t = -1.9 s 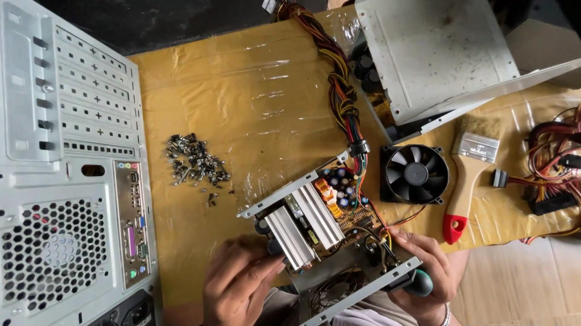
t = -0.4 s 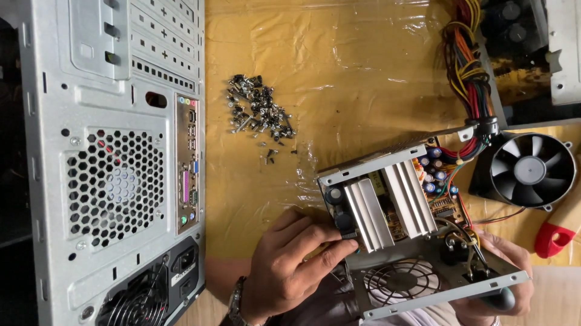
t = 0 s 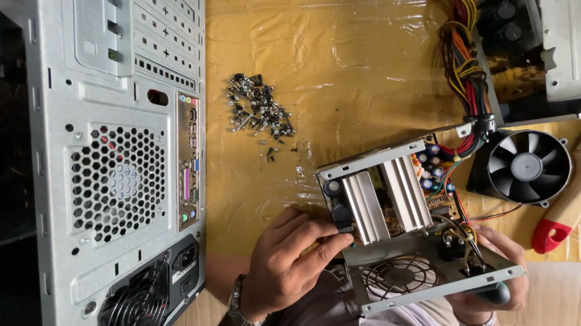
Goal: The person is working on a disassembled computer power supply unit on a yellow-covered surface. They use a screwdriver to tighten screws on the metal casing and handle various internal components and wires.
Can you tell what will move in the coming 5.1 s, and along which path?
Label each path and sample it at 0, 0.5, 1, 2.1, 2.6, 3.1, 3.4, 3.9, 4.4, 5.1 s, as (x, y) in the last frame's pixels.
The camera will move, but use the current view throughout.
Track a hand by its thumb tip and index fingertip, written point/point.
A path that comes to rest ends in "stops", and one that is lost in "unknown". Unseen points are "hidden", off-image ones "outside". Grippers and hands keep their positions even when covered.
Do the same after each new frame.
open power supply unit: (410, 225) (411, 224) (411, 225) (394, 218) (389, 215) (400, 203) stops
green-handled screwdriver: (495, 293) (496, 294) (496, 296) (498, 289) (505, 290) outside outside outside outside outside
small screw: hidden hidden hidden (337, 272) (329, 244) (311, 285) outside outside outside outside
left hand: (336, 244)/(349, 234) (340, 246)/(350, 234) (342, 242)/(350, 233) (338, 277)/(334, 269) (328, 249)/(321, 237) (309, 289)/(291, 285) outside outside outside outside
right hand: (468, 263)/(481, 242) (466, 261)/(500, 260) (471, 264)/(480, 243) (460, 268)/(486, 242) (482, 274)/(490, 248) outside unknown

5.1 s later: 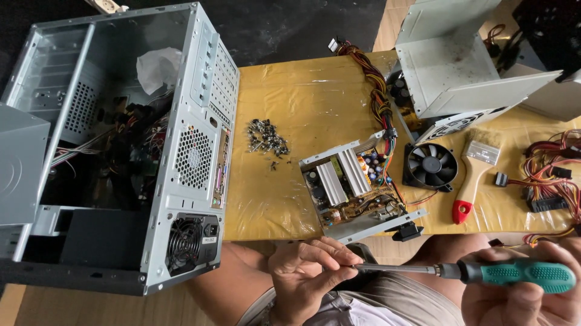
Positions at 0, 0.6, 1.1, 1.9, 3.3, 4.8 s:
green-handled screwdriver: (468, 272) (467, 271) (445, 257) (418, 229) (317, 216) (294, 222)
small screw: (356, 266) (359, 270) (342, 267) (328, 227) hidden hidden
left hand: (356, 272)/(337, 269) (357, 275)/(338, 274) (343, 271)/(327, 273) (320, 246)/(303, 218) (313, 241)/(300, 218) (308, 232)/(300, 209)
right hand: (523, 273)/(536, 241) (530, 282)/(533, 245) (494, 257)/(498, 215) (484, 184)/(409, 210) (324, 239)/(331, 201) (294, 247)/(306, 210)

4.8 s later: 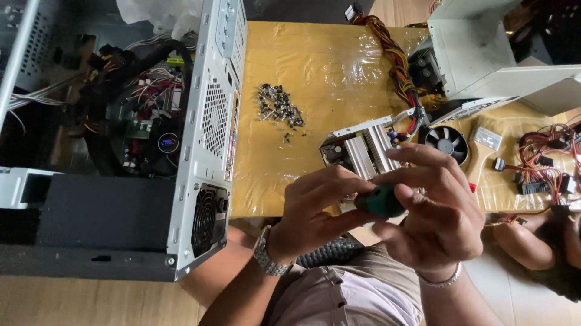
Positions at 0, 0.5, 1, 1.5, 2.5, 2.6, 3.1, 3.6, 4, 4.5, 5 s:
green-handled screwdriver: (380, 202) (392, 209) (387, 193) (393, 189) (393, 195) (401, 192) (399, 206) (401, 194) (402, 196) (394, 193) (389, 196)
left hand: (377, 214)/(372, 187) (379, 220)/(390, 182) (374, 228)/(373, 182) (379, 201)/(381, 180) (393, 213)/(394, 173) (394, 208)/(396, 180) (382, 218)/(391, 190) (384, 209)/(390, 181) (385, 214)/(396, 183) (380, 207)/(400, 182) (377, 208)/(391, 194)
right hand: (379, 230)/(401, 188) (389, 235)/(384, 183) (370, 215)/(396, 178) (364, 198)/(422, 187) (382, 217)/(418, 208) (376, 206)/(422, 202) (396, 229)/(391, 184) (381, 210)/(433, 194) (371, 205)/(407, 176) (370, 211)/(412, 174) (376, 213)/(405, 180)

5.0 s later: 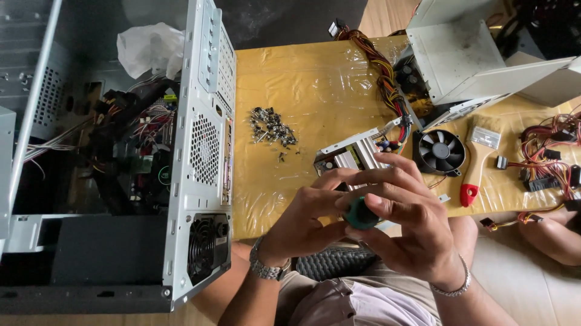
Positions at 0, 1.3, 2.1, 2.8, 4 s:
open power supply unit: (361, 160) (361, 160) (388, 161) (393, 158) (382, 185)
green-handled screwdriver: (360, 213) (509, 181) (434, 158) (442, 158) (530, 154)
left hand: (357, 223)/(372, 207) (363, 241)/(347, 218) (355, 215)/(351, 215) (364, 204)/(359, 204) (355, 246)/(343, 209)
right hand: (353, 229)/(368, 197) (562, 199)/(566, 192) (434, 176)/(462, 184) (446, 178)/(465, 183) (519, 176)/(529, 174)

